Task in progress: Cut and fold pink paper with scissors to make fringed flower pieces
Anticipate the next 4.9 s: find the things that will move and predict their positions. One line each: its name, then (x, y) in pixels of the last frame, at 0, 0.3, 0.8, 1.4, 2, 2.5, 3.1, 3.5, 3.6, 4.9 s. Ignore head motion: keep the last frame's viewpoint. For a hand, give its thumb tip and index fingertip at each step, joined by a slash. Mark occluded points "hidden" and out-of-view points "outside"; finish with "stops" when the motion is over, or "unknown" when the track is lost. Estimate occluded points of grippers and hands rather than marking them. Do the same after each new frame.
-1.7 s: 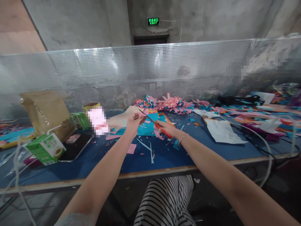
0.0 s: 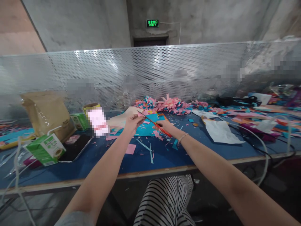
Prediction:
small pink paper piece: (143, 114) (143, 116) (146, 120) (150, 123) stops
left hand: (144, 117)/(142, 116) (142, 116)/(142, 118) (149, 119)/(146, 121) (151, 123)/(149, 123) (151, 123)/(149, 122) (150, 122)/(149, 122) (153, 122)/(151, 122) (152, 124)/(151, 125) (151, 125)/(151, 126) (152, 125)/(148, 124)
right hand: (152, 127)/(160, 128) (159, 123)/(163, 123) (160, 122)/(160, 120) (151, 123)/(149, 123) (153, 122)/(150, 123) (153, 124)/(150, 126) (152, 122)/(153, 123) (153, 122)/(153, 123) (153, 122)/(153, 124) (153, 124)/(151, 125)

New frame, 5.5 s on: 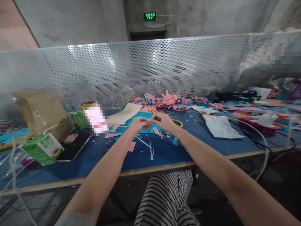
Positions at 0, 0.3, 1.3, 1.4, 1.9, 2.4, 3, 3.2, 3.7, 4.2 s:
right hand: (152, 120)/(152, 121) (153, 120)/(153, 121) (153, 118)/(155, 116) (154, 116)/(155, 115) (152, 121)/(152, 122) (152, 120)/(152, 121) stops

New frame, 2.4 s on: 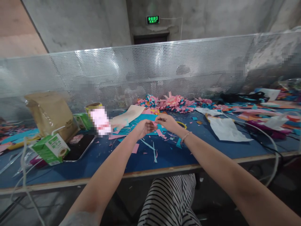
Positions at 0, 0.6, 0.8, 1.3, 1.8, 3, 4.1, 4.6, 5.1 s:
small pink paper piece: (155, 123) (152, 118) (153, 118) (153, 119) (153, 118) (151, 118) (150, 118) (150, 117) (152, 119)
left hand: (154, 122)/(155, 124) (154, 120)/(152, 119) (155, 120)/(153, 119) (155, 120)/(154, 120) (155, 120)/(154, 120) (156, 119)/(153, 121) (153, 118)/(151, 119) (153, 118)/(151, 121) (153, 120)/(152, 123)
right hand: (156, 121)/(156, 123) (156, 120)/(155, 119) (156, 119)/(156, 120) (157, 119)/(156, 120) (156, 120)/(155, 121) (156, 119)/(154, 119) (156, 118)/(151, 118) (157, 117)/(154, 119) (157, 119)/(154, 120)

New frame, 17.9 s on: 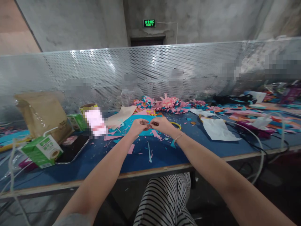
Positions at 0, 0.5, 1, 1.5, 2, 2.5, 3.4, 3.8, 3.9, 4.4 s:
left hand: (151, 126)/(149, 123) (150, 126)/(148, 123) (150, 123)/(147, 122) (151, 123)/(149, 123) (151, 122)/(150, 125) (152, 124)/(150, 125) (148, 123)/(146, 124) (135, 126)/(134, 125) (136, 129)/(135, 128) (127, 122)/(128, 123)
right hand: (152, 125)/(151, 127) (151, 125)/(151, 128) (150, 123)/(149, 124) (150, 124)/(153, 129) (150, 123)/(153, 128) (151, 123)/(154, 128) (151, 124)/(150, 124) (163, 129)/(159, 128) (163, 129)/(160, 128) (133, 145)/(136, 139)

